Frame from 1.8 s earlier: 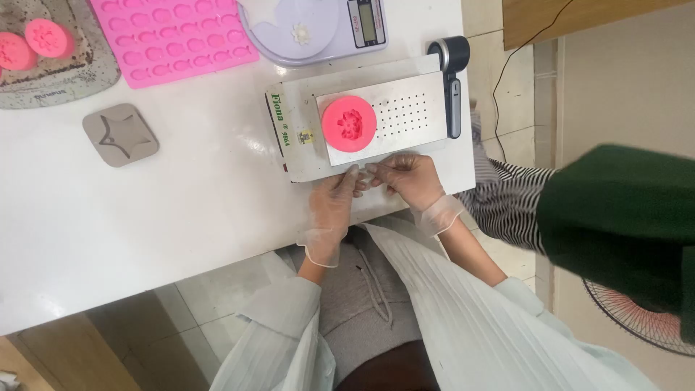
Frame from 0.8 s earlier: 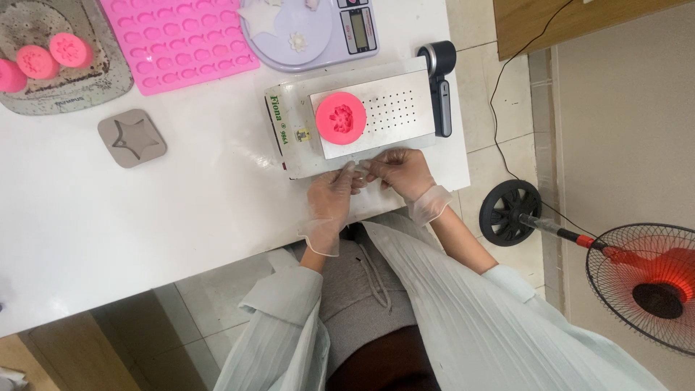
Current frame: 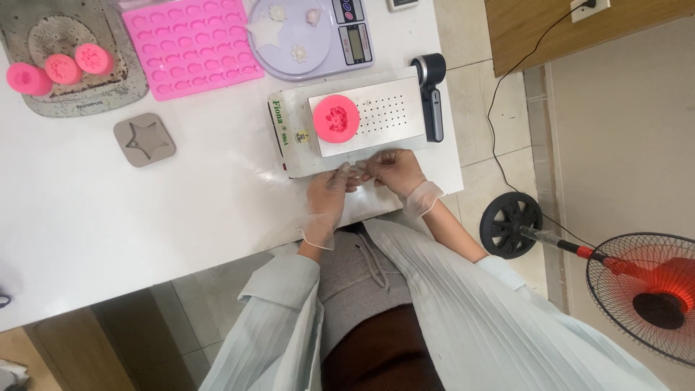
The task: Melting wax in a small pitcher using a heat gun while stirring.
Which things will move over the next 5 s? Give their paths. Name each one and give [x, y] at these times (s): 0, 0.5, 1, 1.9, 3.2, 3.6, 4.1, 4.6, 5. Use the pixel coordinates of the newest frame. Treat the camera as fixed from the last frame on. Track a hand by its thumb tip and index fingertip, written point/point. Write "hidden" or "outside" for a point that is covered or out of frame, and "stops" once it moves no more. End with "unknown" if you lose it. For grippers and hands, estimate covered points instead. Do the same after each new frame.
small white wax scraps: [356, 171] [356, 168] [362, 167] [353, 177] [350, 175] [351, 174] [348, 173] [342, 175] [341, 181]
left hand: [346, 166]/[353, 172] [347, 165]/[353, 170] [354, 163]/[360, 167] [333, 175]/[357, 173] [339, 168]/[353, 176] [342, 171]/[353, 178] [339, 170]/[350, 178] [333, 172]/[345, 176] [331, 175]/[345, 180]
right hand: [362, 164]/[365, 169] [360, 163]/[365, 167] [368, 160]/[371, 167] [379, 171]/[372, 158] [360, 170]/[365, 165] [358, 170]/[363, 166] [354, 170]/[358, 166] [347, 172]/[353, 169] [349, 177]/[352, 174]

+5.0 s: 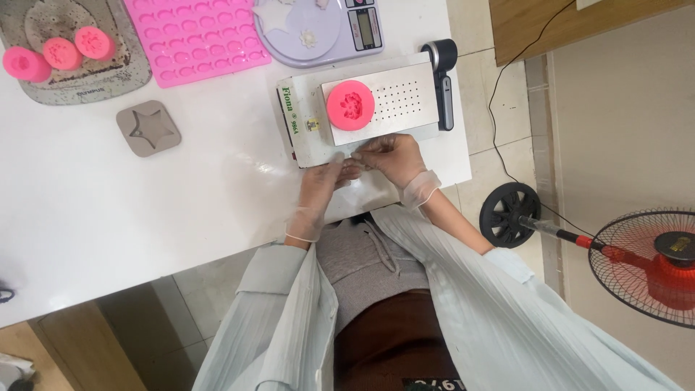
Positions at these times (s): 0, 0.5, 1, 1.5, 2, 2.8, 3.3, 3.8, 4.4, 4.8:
small white wax scraps: [350, 161] [343, 166] [343, 168] [347, 168] [343, 168] [350, 168] [347, 171] [344, 177] [342, 191] [300, 206]
left hand: [340, 154]/[353, 161] [330, 148]/[348, 160] [332, 153]/[346, 162] [342, 164]/[348, 162] [335, 155]/[345, 162] [344, 150]/[354, 167] [339, 155]/[352, 169] [330, 161]/[347, 173] [332, 176]/[348, 188] [282, 196]/[307, 201]
right hand: [358, 157]/[361, 154] [356, 162]/[364, 158] [354, 167]/[364, 163] [360, 166]/[366, 161] [370, 151]/[374, 151] [365, 153]/[370, 152] [362, 161]/[367, 157] [355, 177]/[362, 178] [367, 197]/[378, 198] [367, 211]/[376, 210]

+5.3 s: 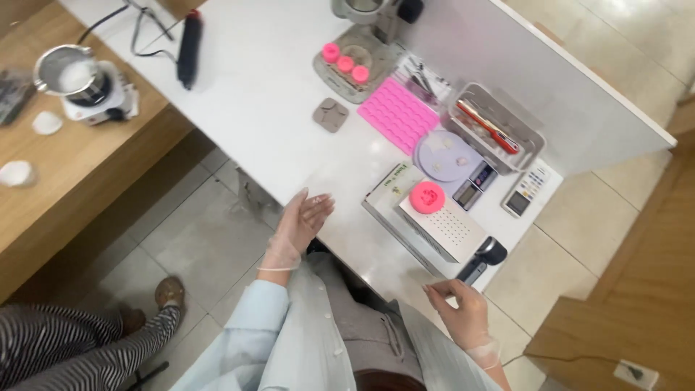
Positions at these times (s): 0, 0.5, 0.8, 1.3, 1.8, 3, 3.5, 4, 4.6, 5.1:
small white wax scraps: [319, 201] [92, 193] hidden hidden hidden hidden hidden hidden hidden hidden
left hand: [301, 191]/[323, 197] [59, 194]/[89, 193] [6, 228]/[36, 226] [37, 234]/[50, 243] [35, 245]/[52, 258] outside [209, 323]/[193, 317] [176, 354]/[163, 350] [108, 352]/[103, 344] outside
right hand: [427, 291]/[431, 289] [419, 280]/[422, 279] [419, 265]/[426, 266] unknown

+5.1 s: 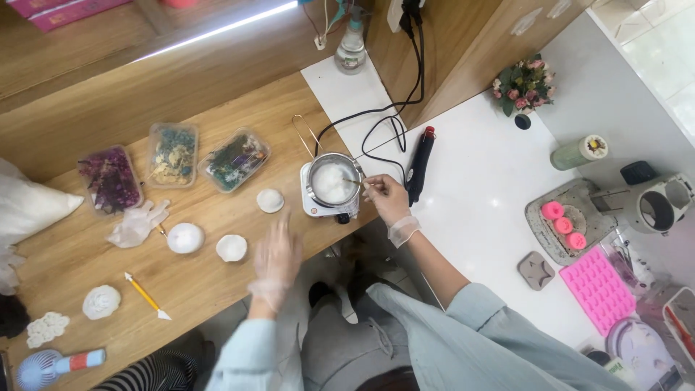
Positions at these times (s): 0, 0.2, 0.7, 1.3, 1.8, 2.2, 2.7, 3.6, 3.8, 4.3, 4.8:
metal stirring spoon: [355, 181] [350, 185] [354, 177] [339, 183] [343, 179] [342, 191] [332, 193] [349, 188] [346, 183] [347, 180] [338, 181]
left hand: [298, 238]/[288, 208] [292, 161]/[322, 128] [300, 198]/[288, 187] [319, 226]/[314, 224] [319, 223]/[310, 224] [320, 220]/[308, 228] [320, 221]/[309, 229] [321, 220]/[307, 235] stops
right hand: [367, 186]/[366, 183] [363, 181]/[361, 178] [366, 170]/[360, 170] [357, 194]/[340, 186] [353, 186]/[341, 182] [357, 204]/[344, 198] [345, 207]/[334, 199] [358, 202]/[350, 195] [359, 195]/[348, 186] [360, 191]/[348, 182] [351, 192]/[337, 184]

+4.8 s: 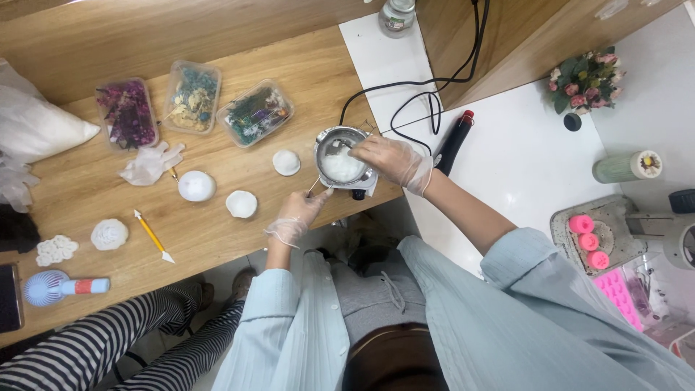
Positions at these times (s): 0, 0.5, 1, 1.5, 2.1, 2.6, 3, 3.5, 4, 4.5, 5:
metal stirring spoon: [344, 144] [340, 144] [341, 150] [347, 145] [369, 141] [372, 138] [362, 140] [371, 160] [369, 160] [366, 171] [360, 167]
right hand: [366, 160]/[352, 151] [359, 162]/[347, 151] [360, 159]/[349, 155] [363, 151]/[358, 142] [374, 124]/[376, 131] [381, 118]/[376, 129] [360, 134]/[367, 131] [384, 141]/[380, 148] [378, 138]/[381, 144] [381, 155]/[377, 161] [370, 158]/[367, 167]

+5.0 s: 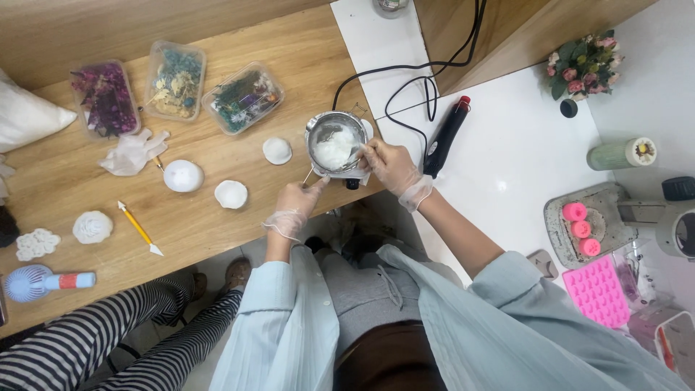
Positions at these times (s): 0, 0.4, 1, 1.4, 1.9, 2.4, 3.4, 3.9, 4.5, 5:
metal stirring spoon: [354, 157] [343, 165] [344, 166] [332, 164] [325, 165] [334, 164] [362, 151] [368, 150] [365, 159] [360, 162]
left hand: [328, 180]/[311, 197] [328, 182]/[311, 196] [329, 183]/[311, 197] [329, 182]/[312, 197] [328, 183]/[314, 203] [330, 181]/[315, 203] [331, 181]/[317, 208] [332, 185]/[310, 183] [334, 187]/[316, 175] [334, 186]/[316, 175]
right hand: [364, 148]/[361, 157] [347, 169]/[346, 165] [346, 169]/[345, 164] [339, 163]/[339, 158] [333, 171]/[331, 165] [337, 163]/[336, 157] [370, 146]/[366, 145] [382, 142]/[390, 145] [383, 149]/[381, 165] [395, 134]/[393, 153]

